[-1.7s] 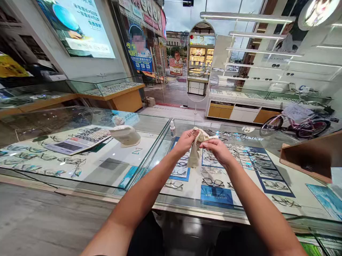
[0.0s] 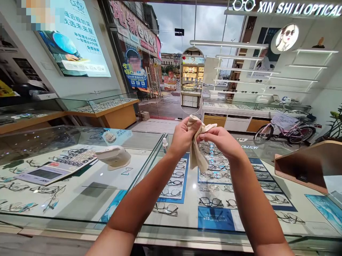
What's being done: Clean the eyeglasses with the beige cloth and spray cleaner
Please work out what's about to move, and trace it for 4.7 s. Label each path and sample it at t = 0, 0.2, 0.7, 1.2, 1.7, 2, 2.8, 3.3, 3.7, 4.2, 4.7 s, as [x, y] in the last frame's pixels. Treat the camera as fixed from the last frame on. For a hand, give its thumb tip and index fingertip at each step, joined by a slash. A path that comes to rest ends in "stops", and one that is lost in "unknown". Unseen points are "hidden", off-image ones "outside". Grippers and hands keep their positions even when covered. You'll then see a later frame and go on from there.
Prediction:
beige cleaning cloth: [197, 144] [193, 140] [183, 144] [178, 160] [180, 162] [181, 159] [185, 151] [197, 148] [200, 152] [200, 148] [199, 147]
thin-framed eyeglasses with blue tag: [199, 131] [197, 130] [197, 130] [183, 141] [183, 140] [184, 139] [190, 140] [195, 137] [193, 137] [195, 136] [198, 138]
left hand: [202, 121]/[200, 125] [195, 116]/[198, 125] [190, 123]/[190, 133] [189, 143]/[185, 149] [187, 142]/[180, 141] [188, 143]/[183, 151] [199, 141]/[197, 143] [199, 131]/[202, 138] [209, 135]/[207, 136] [210, 132]/[210, 129] [211, 135]/[211, 130]
right hand: [199, 137]/[197, 141] [199, 136]/[196, 139] [211, 134]/[206, 136] [198, 142]/[193, 146] [198, 139]/[192, 144] [198, 139]/[193, 145] [197, 131]/[197, 133] [204, 126]/[204, 127] [203, 126]/[203, 127] [204, 124]/[205, 126] [205, 124]/[206, 125]

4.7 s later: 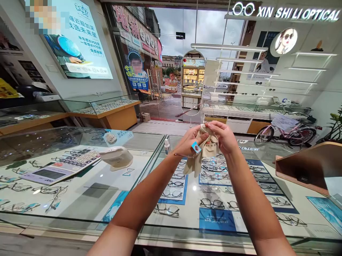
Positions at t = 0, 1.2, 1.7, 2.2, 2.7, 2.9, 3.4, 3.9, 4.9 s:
beige cleaning cloth: [201, 148] [188, 144] [193, 146] [191, 144] [189, 140] [195, 140] [191, 138] [185, 149] [191, 147]
thin-framed eyeglasses with blue tag: [200, 139] [196, 135] [198, 139] [200, 138] [200, 136] [198, 139] [201, 136] [197, 151] [199, 133]
left hand: [213, 136]/[212, 132] [195, 127]/[200, 128] [203, 131]/[200, 133] [204, 133]/[200, 133] [202, 130]/[200, 129] [199, 122]/[197, 129] [189, 118]/[194, 128] [190, 128]/[192, 142] [196, 128]/[198, 139]
right hand: [207, 125]/[208, 126] [199, 136]/[202, 140] [199, 139]/[204, 143] [201, 137]/[205, 141] [201, 135]/[206, 139] [197, 135]/[203, 140] [211, 133]/[214, 136] [208, 147]/[212, 152] [203, 125]/[204, 133]

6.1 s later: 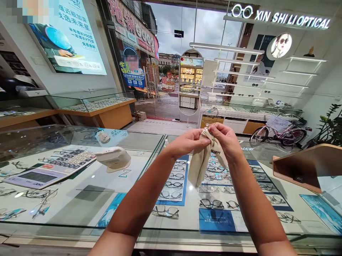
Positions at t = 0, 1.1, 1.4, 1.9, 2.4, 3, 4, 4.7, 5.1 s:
beige cleaning cloth: [204, 156] [212, 153] [209, 148] [209, 149] [214, 152] [192, 175] [194, 183] stops
thin-framed eyeglasses with blue tag: [209, 124] [213, 121] [213, 123] [214, 124] [216, 125] [222, 132] [220, 144] [211, 118] [210, 117]
left hand: [214, 141]/[215, 142] [215, 130]/[218, 133] [219, 135]/[217, 134] [219, 137]/[216, 134] [209, 125]/[210, 131] [196, 168]/[193, 169] [214, 146]/[212, 126] [203, 124]/[192, 107] [205, 126]/[193, 107]
right hand: [211, 127]/[210, 131] [214, 124]/[213, 129] [213, 124]/[212, 127] [214, 124]/[212, 126] [222, 119]/[220, 122] [226, 120]/[224, 126] [222, 136]/[226, 141] [227, 124]/[242, 108] [216, 125]/[232, 111]

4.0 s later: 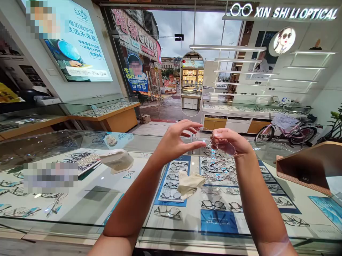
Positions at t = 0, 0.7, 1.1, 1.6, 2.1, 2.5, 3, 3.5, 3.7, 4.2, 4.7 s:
thin-framed eyeglasses with blue tag: [213, 144] [203, 119] [201, 118] [202, 118] [201, 117] [200, 116] [199, 116] [200, 116] [201, 117] stops
left hand: [206, 146]/[204, 127] [194, 125]/[183, 109] [197, 127]/[184, 109] [196, 125]/[179, 109] [195, 123]/[178, 111] [195, 123]/[179, 110] [196, 124]/[179, 111] [197, 124]/[179, 111] [197, 123]/[180, 112] [198, 123]/[182, 114] [197, 123]/[179, 114]
right hand: [214, 136]/[220, 142] [219, 124]/[234, 108] [209, 125]/[224, 111] [211, 124]/[225, 110] [211, 124]/[223, 110] [209, 123]/[218, 112] [208, 123]/[216, 112] [207, 124]/[216, 113] [208, 124]/[221, 112] [208, 124]/[222, 111] [207, 123]/[219, 113]

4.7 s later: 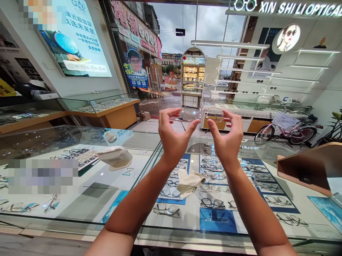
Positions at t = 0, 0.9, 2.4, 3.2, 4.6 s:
right hand: [210, 121]/[222, 111] [211, 121]/[224, 111] [210, 121]/[222, 111] [212, 122]/[222, 110] [226, 116]/[219, 112]

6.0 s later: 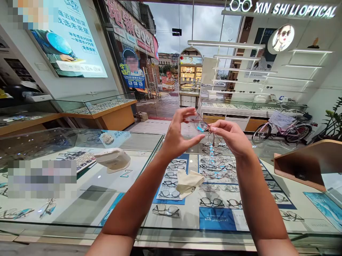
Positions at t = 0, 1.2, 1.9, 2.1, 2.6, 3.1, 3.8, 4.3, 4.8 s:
thin-framed eyeglasses with blue tag: [203, 126] [234, 133] [253, 147] [253, 148] [251, 150] [250, 147] [213, 149] [197, 150] [200, 151]
left hand: [204, 134]/[195, 112] [207, 137]/[205, 139] [238, 150]/[238, 150] [238, 151]/[238, 151] [237, 152]/[236, 151] [236, 147]/[235, 147] [207, 148]/[204, 149] [197, 152]/[196, 152] [200, 154]/[199, 153]
right hand: [211, 128]/[211, 131] [261, 123]/[264, 139] [274, 141]/[270, 153] [274, 140]/[267, 152] [269, 140]/[268, 152] [269, 139]/[271, 152] [228, 145]/[235, 158] [200, 153]/[200, 155] [202, 156]/[203, 159]

